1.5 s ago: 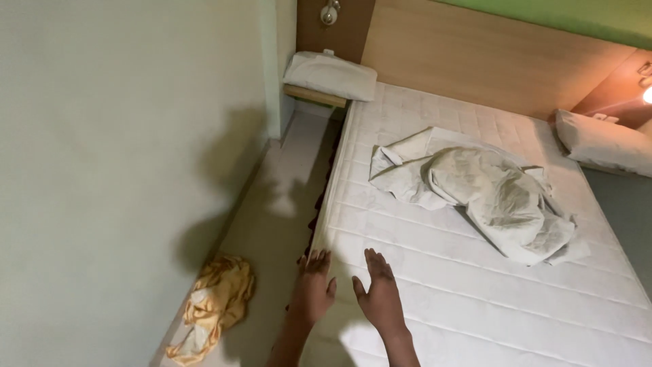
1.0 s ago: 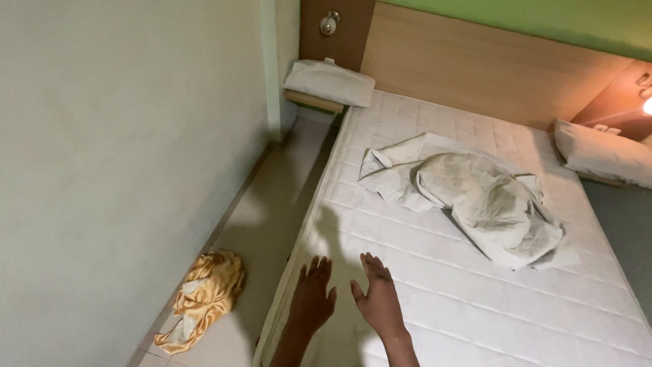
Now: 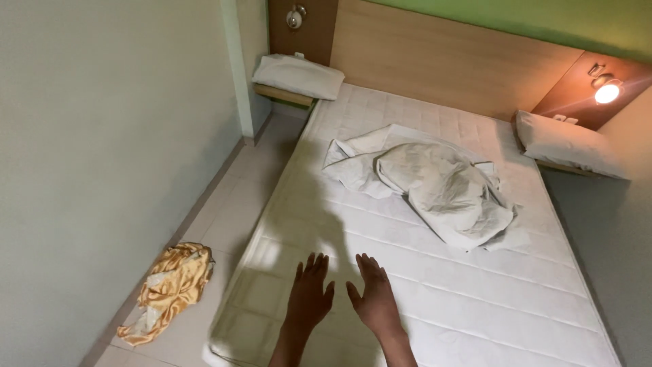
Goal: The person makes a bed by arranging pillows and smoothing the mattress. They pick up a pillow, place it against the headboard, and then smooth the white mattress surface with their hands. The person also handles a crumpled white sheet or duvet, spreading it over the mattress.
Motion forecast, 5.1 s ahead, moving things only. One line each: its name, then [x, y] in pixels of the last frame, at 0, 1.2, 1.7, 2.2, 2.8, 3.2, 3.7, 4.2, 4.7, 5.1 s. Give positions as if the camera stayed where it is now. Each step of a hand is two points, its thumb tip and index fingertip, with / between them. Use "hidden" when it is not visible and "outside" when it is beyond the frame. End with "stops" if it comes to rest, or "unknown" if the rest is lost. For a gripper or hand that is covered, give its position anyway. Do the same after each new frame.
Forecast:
left hand: [332, 282]/[322, 257] [411, 288]/[401, 262] [481, 299]/[469, 274] [525, 318]/[511, 291] [549, 340]/[535, 309] [612, 362]/[591, 329] outside/[650, 359] outside outside outside
right hand: [348, 284]/[359, 255] [430, 285]/[443, 257] [493, 292]/[503, 264] [537, 310]/[546, 281] [574, 338]/[585, 307] [634, 356]/[640, 323] outside outside outside outside

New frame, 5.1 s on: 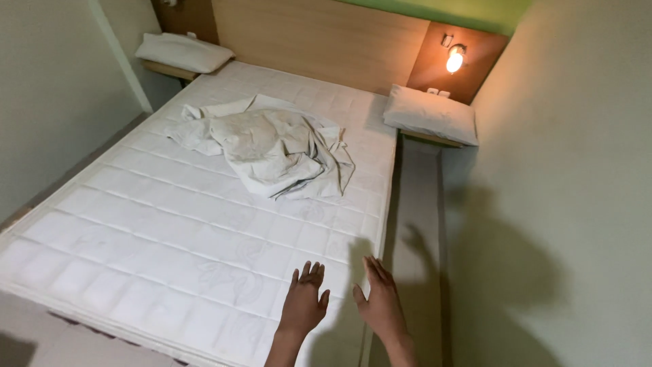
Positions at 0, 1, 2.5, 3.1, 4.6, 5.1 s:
left hand: [325, 291]/[320, 265] [360, 296]/[354, 269] [422, 256]/[411, 233] [428, 214]/[412, 197] [398, 149]/[384, 140] [395, 114]/[380, 104]
right hand: [355, 286]/[367, 255] [384, 292]/[393, 259] [443, 245]/[443, 216] [441, 191]/[435, 169] [409, 125]/[401, 111] [415, 97]/[410, 85]

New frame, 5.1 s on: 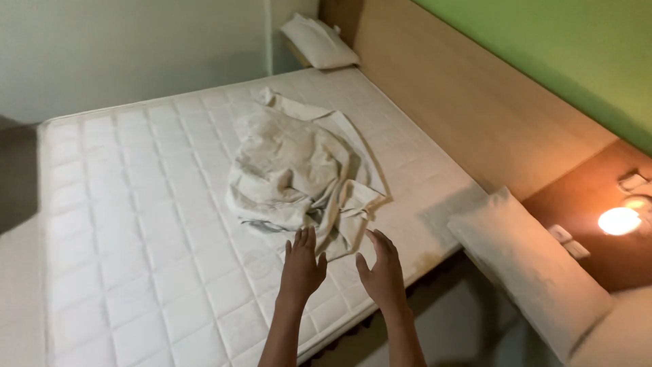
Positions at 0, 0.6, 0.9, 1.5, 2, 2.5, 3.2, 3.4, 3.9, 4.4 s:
left hand: [322, 254]/[310, 227] [365, 223]/[352, 199] [377, 217]/[363, 195] [377, 194]/[367, 175] [357, 179]/[342, 161] [360, 174]/[340, 161] [401, 171]/[382, 159] [396, 170]/[378, 158] [381, 168]/[364, 158] [366, 185]/[352, 177]
right hand: [359, 254]/[369, 231] [400, 221]/[405, 199] [409, 205]/[412, 186] [412, 191]/[415, 174] [399, 163]/[401, 150] [383, 161]/[379, 147] [408, 157]/[401, 142] [411, 149]/[406, 137] [400, 146]/[395, 137] [381, 169]/[376, 160]

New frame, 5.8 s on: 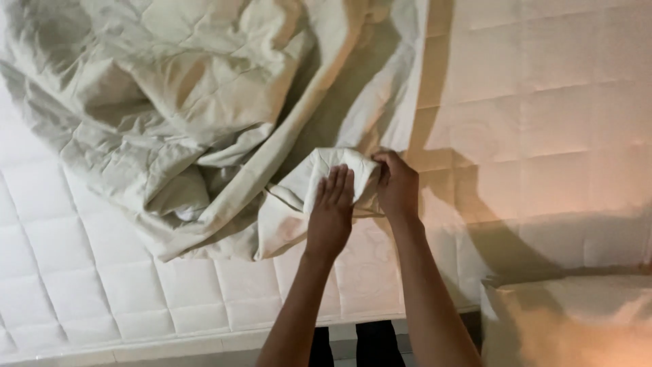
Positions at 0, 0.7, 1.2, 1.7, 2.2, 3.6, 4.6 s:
white quilted mattress cover: [224, 102] [344, 152] [275, 119] [275, 119] [275, 119] [275, 119] [260, 80]
left hand: [347, 200]/[349, 171] [592, 333]/[597, 296] [561, 334]/[547, 282] [292, 262]/[268, 227] [187, 227]/[160, 197] [266, 126]/[253, 99] [238, 116]/[230, 92]
right hand: [384, 165]/[376, 156] [629, 266]/[630, 263] [641, 281]/[631, 264] [332, 234]/[327, 217] [202, 201]/[204, 177] [271, 147]/[284, 124] [227, 146]/[238, 118]

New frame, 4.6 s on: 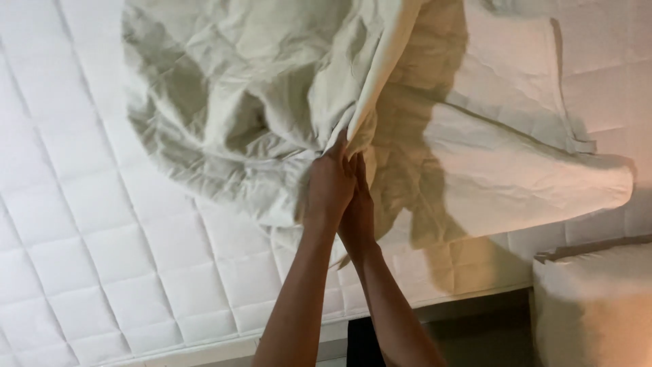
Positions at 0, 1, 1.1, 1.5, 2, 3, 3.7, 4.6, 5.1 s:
white quilted mattress cover: [336, 102] [392, 112] [378, 117] [325, 164] stops
left hand: [352, 156]/[343, 126] [262, 223]/[262, 196] [260, 232]/[254, 207] [276, 276]/[254, 252] outside/[359, 360] outside outside outside outside/[451, 350]
right hand: [327, 188]/[344, 156] [297, 234]/[298, 199] [297, 240]/[299, 206] [336, 280]/[350, 245] outside outside outside outside outside/[558, 359]

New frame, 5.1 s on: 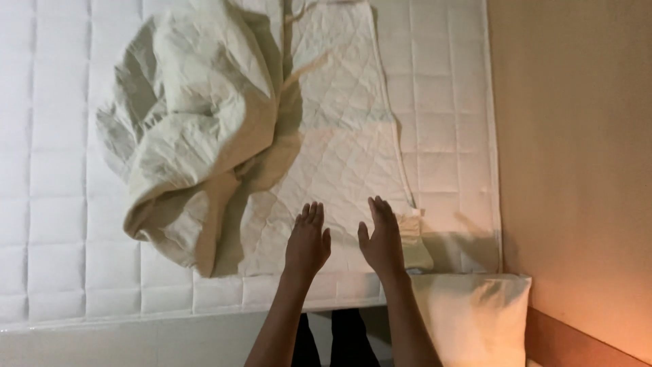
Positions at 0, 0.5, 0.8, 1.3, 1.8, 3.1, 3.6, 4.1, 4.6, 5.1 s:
white quilted mattress cover: [250, 133] [250, 133] [250, 133] [250, 133] [272, 154] [285, 159] [266, 161] stops
left hand: [326, 230]/[318, 204] [333, 206]/[323, 184] [330, 194]/[321, 173] [328, 171]/[323, 151] [331, 165]/[324, 148] [362, 172]/[349, 152] [337, 239]/[324, 220] [289, 300]/[274, 272] outside/[218, 341] outside
right hand: [363, 224]/[371, 198] [360, 203]/[367, 182] [360, 191]/[367, 172] [356, 177]/[366, 160] [346, 169]/[365, 155] [371, 167]/[391, 155] [343, 239]/[354, 218] [304, 298]/[319, 270] [261, 357]/[277, 320] outside

